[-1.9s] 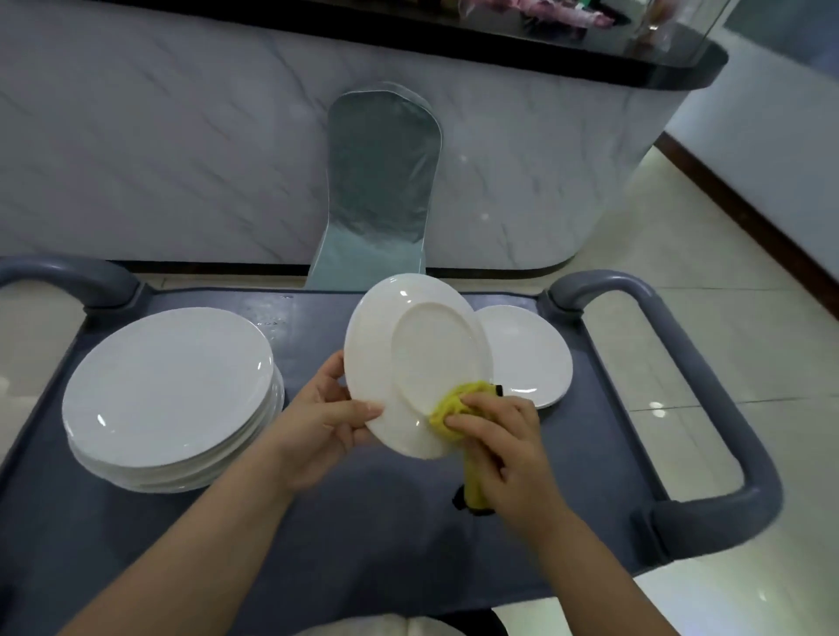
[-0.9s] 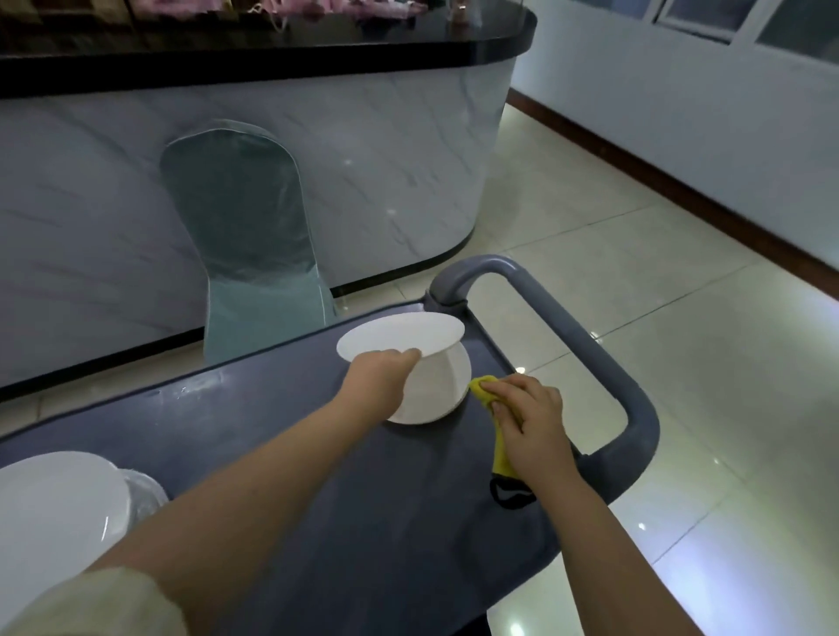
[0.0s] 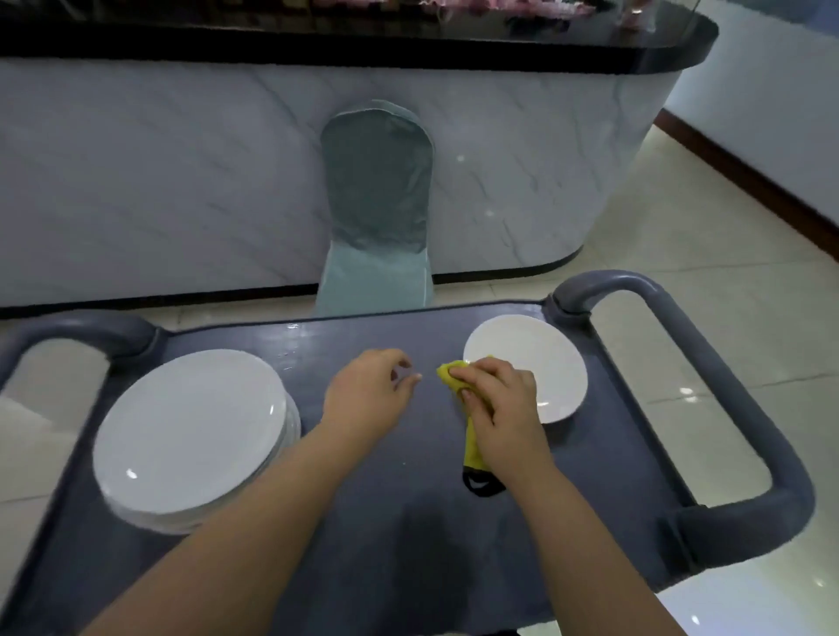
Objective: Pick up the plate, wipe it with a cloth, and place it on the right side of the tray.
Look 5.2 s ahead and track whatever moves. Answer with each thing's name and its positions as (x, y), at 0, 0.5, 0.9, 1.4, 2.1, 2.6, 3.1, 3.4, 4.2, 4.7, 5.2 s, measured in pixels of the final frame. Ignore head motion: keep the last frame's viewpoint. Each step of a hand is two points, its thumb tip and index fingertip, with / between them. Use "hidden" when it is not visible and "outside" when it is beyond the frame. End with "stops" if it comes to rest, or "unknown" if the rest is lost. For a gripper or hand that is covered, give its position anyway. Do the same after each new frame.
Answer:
white plate: (189, 429) (189, 429) (214, 421) (206, 424) (161, 418) (133, 387) (274, 379) (341, 386) (377, 386) (406, 396) (396, 405)
yellow cloth with black trim: (468, 420) (303, 456) (296, 460) (304, 450) (297, 449) (309, 425) (283, 410) (279, 362) (382, 326) (385, 340) (489, 327)
left hand: (416, 372)/(408, 365) (128, 476)/(92, 518) (147, 474)/(109, 515) (129, 474)/(97, 507) (57, 464)/(51, 446) (15, 431)/(9, 378) (205, 445)/(188, 376) (274, 443)/(268, 366) (307, 444)/(312, 354) (347, 443)/(355, 360) (347, 357)/(356, 367)
right hand: (468, 391)/(453, 373) (293, 425)/(272, 411) (286, 428)/(261, 417) (293, 420)/(272, 409) (286, 419)/(264, 408) (308, 394)/(282, 378) (289, 433)/(265, 412) (282, 382)/(269, 347) (392, 339)/(376, 307) (391, 360)/(374, 324) (481, 312)/(480, 274)

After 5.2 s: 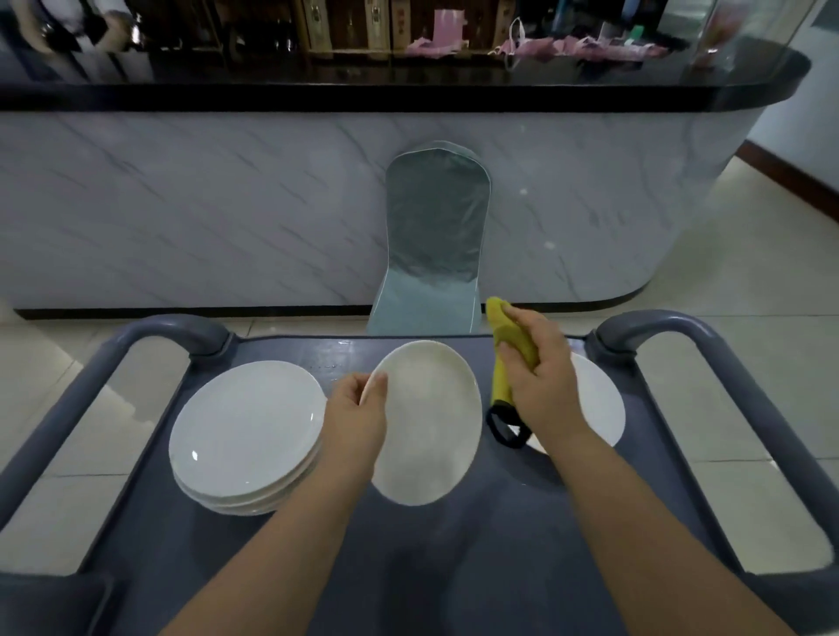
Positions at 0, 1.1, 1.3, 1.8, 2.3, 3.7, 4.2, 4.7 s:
white plate: (422, 422) (473, 426) (485, 456) (499, 437) (485, 430) (499, 421) (528, 462) (495, 436)
yellow cloth with black trim: (509, 354) (534, 387) (545, 419) (562, 412) (564, 425) (576, 390) (579, 414) (567, 445)
left hand: (380, 372)/(386, 381) (442, 367)/(438, 386) (463, 398)/(463, 414) (437, 389)/(441, 405) (411, 411)/(416, 427) (433, 375)/(431, 404) (534, 394)/(515, 371) (418, 387)/(430, 391)
right hand: (503, 340)/(502, 305) (504, 397)/(517, 350) (515, 430)/(520, 386) (530, 413)/(542, 370) (538, 408)/(548, 378) (554, 392)/(560, 343) (557, 422)/(547, 383) (539, 424)/(548, 394)

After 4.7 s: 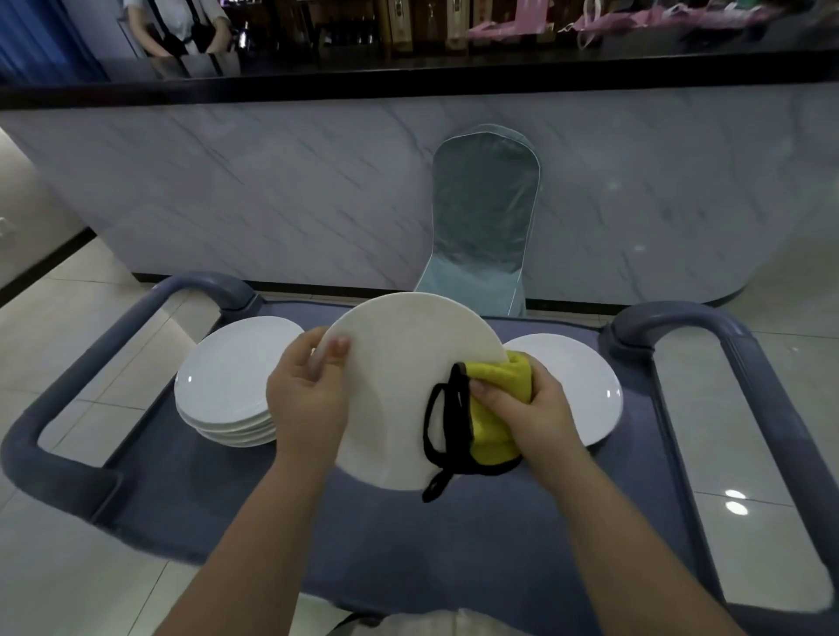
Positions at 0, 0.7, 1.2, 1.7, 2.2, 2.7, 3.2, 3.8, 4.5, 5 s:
white plate: (413, 391) (412, 403) (444, 389) (430, 387) (435, 372) (438, 332) (427, 390) (413, 336) (405, 335) (430, 373)
yellow cloth with black trim: (492, 412) (473, 371) (518, 383) (509, 406) (513, 414) (516, 392) (464, 413) (495, 368) (445, 388) (414, 328)
left hand: (342, 332)/(349, 336) (392, 342)/(397, 344) (372, 340)/(349, 320) (356, 338)/(367, 373) (364, 324)/(374, 353) (338, 308)/(362, 333) (404, 389)/(415, 387) (395, 392)/(388, 346) (382, 378)/(383, 344) (412, 428)/(416, 392)
right hand: (463, 386)/(482, 359) (448, 379)/(455, 326) (492, 372)/(504, 337) (483, 377)/(504, 359) (488, 386)/(509, 364) (490, 366)/(511, 344) (459, 406)/(464, 374) (493, 368)/(486, 336) (448, 403)/(424, 382) (413, 326)/(388, 309)

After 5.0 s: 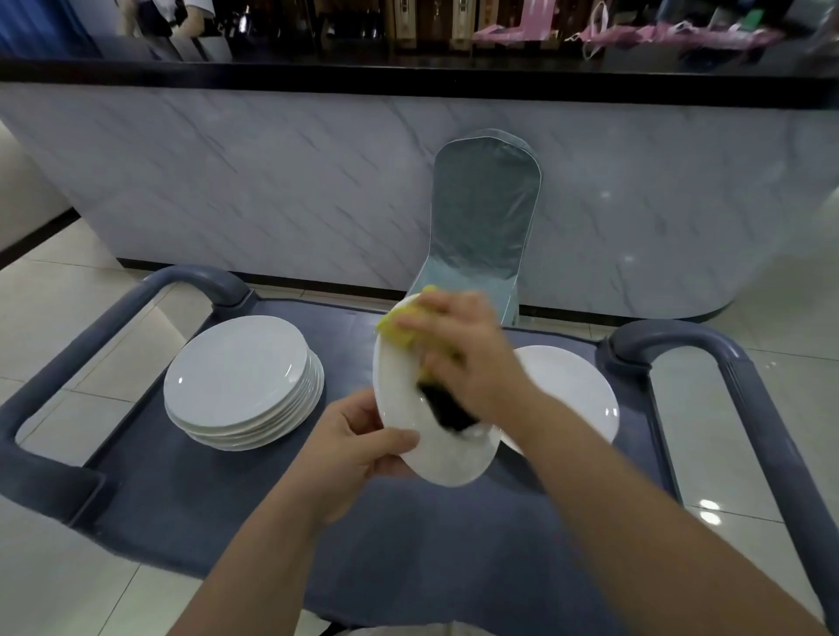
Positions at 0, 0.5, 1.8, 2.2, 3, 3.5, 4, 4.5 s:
white plate: (437, 391) (427, 394) (392, 402) (396, 407) (410, 397) (379, 378) (353, 356) (366, 346)
yellow cloth with black trim: (422, 344) (506, 376) (442, 445) (425, 439) (462, 351) (385, 336) (441, 344) (427, 420)
left hand: (417, 447)/(422, 410) (397, 436)/(400, 401) (367, 456)/(373, 422) (385, 462)/(383, 424) (380, 438)/(395, 406) (355, 409)/(368, 382) (330, 392)/(335, 360) (339, 378)/(350, 357)
right hand: (421, 341)/(396, 322) (493, 346)/(477, 334) (448, 446)/(424, 422) (431, 440)/(404, 416) (461, 328)/(449, 312) (388, 334)/(370, 320) (434, 306)/(415, 294) (441, 396)/(429, 370)

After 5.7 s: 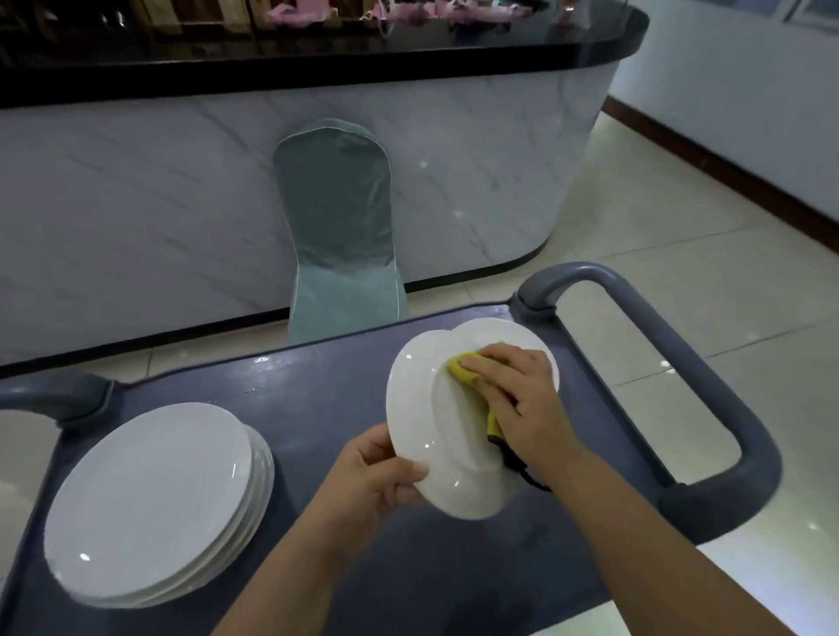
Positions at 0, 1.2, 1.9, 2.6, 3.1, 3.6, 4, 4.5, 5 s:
white plate: (455, 424) (506, 360) (504, 371) stops
white plate: (148, 500) (148, 500) (148, 500) (148, 500) (159, 492) (155, 498) (145, 506) (113, 503) (66, 495)
yellow cloth with black trim: (481, 393) (606, 432) (434, 417) (304, 513) (312, 517) (312, 519) (297, 519) (290, 515) (301, 483)
left hand: (426, 476)/(433, 438) (485, 417)/(511, 384) (346, 392)/(343, 387) (135, 558)/(105, 613) (130, 575)/(140, 604) (96, 567)/(95, 626) (71, 577)/(51, 627) (19, 579)/(11, 587) outside
right hand: (482, 378)/(465, 360) (604, 397)/(590, 377) (429, 390)/(409, 376) (282, 485)/(254, 486) (287, 491)/(262, 491) (287, 496)/(260, 498) (272, 495)/(246, 498) (265, 486)/(244, 484) (287, 452)/(261, 442)

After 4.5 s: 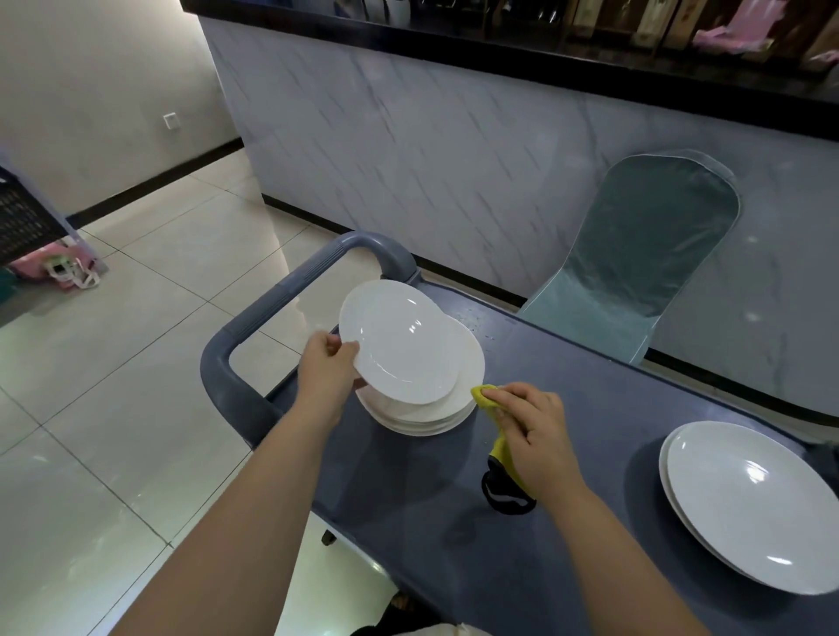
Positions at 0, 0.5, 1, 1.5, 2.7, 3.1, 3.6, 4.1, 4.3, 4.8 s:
white plate: (400, 341) (396, 316) (502, 397) (593, 406) (615, 428) (610, 394) (575, 433) (572, 428) (552, 439) (552, 443)
yellow cloth with black trim: (497, 439) (527, 425) (480, 411) (574, 406) (678, 400) (687, 461) (644, 374) (687, 453) (636, 446) (617, 432)
left hand: (352, 343)/(349, 344) (351, 301)/(352, 294) (458, 431)/(467, 374) (550, 438)/(569, 381) (571, 446)/(598, 384) (561, 385)/(582, 346) (593, 363)/(591, 373) (557, 344)/(550, 356) (568, 371)/(558, 378) (581, 385)/(568, 391)
right hand: (497, 406)/(482, 392) (533, 396)/(522, 374) (470, 418)/(464, 382) (572, 427)/(567, 387) (681, 424)/(677, 380) (679, 480)/(677, 441) (600, 418)/(641, 328) (636, 437)/(679, 407) (593, 437)/(627, 409) (575, 428)/(610, 404)

